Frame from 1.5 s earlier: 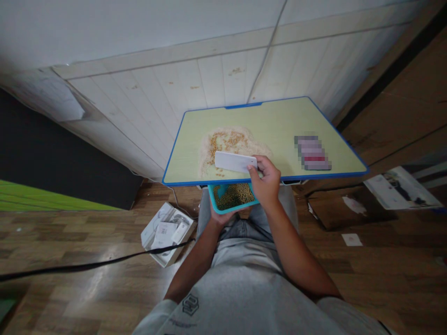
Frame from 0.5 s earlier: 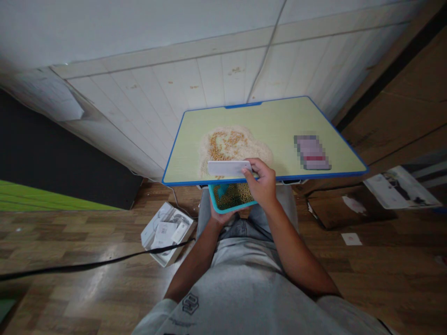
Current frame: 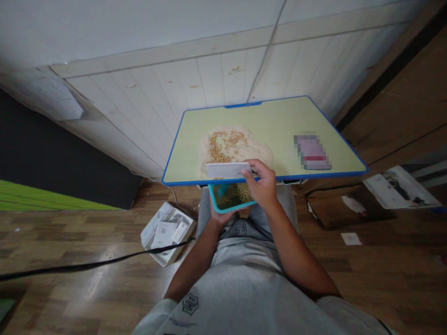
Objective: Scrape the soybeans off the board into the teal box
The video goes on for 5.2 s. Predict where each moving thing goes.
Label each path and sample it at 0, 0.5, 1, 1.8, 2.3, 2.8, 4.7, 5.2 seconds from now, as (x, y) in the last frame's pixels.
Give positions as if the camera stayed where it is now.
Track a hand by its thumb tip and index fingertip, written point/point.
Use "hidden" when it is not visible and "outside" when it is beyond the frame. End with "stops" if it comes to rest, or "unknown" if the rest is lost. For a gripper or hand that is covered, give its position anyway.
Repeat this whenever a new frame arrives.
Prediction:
white flat rectangular scraper: (228, 170) (233, 165) (224, 171) (254, 156) (256, 154) (249, 159) (223, 167) (221, 171)
right hand: (239, 169)/(239, 167) (244, 166)/(243, 165) (234, 172)/(233, 167) (263, 161)/(262, 156) (264, 159)/(266, 154) (260, 161)/(260, 158) (234, 166)/(233, 164) (231, 169)/(231, 167)

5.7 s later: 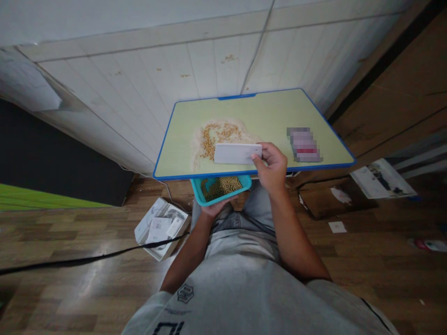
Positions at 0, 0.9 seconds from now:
white flat rectangular scraper: (237, 154) (270, 148)
right hand: (247, 152)/(250, 151) (279, 148)/(283, 145)

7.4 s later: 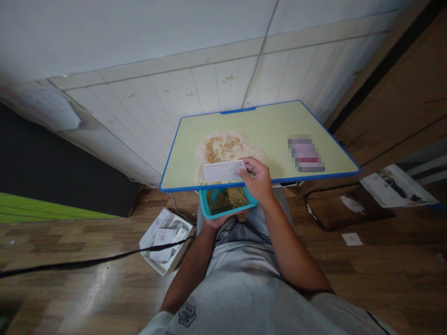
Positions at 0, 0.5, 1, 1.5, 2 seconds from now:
white flat rectangular scraper: (224, 172) (223, 174) (210, 174) (202, 177) (203, 176)
right hand: (235, 170)/(234, 166) (233, 173)/(232, 168) (220, 175)/(218, 170) (213, 176)/(210, 172) (215, 176)/(212, 172)

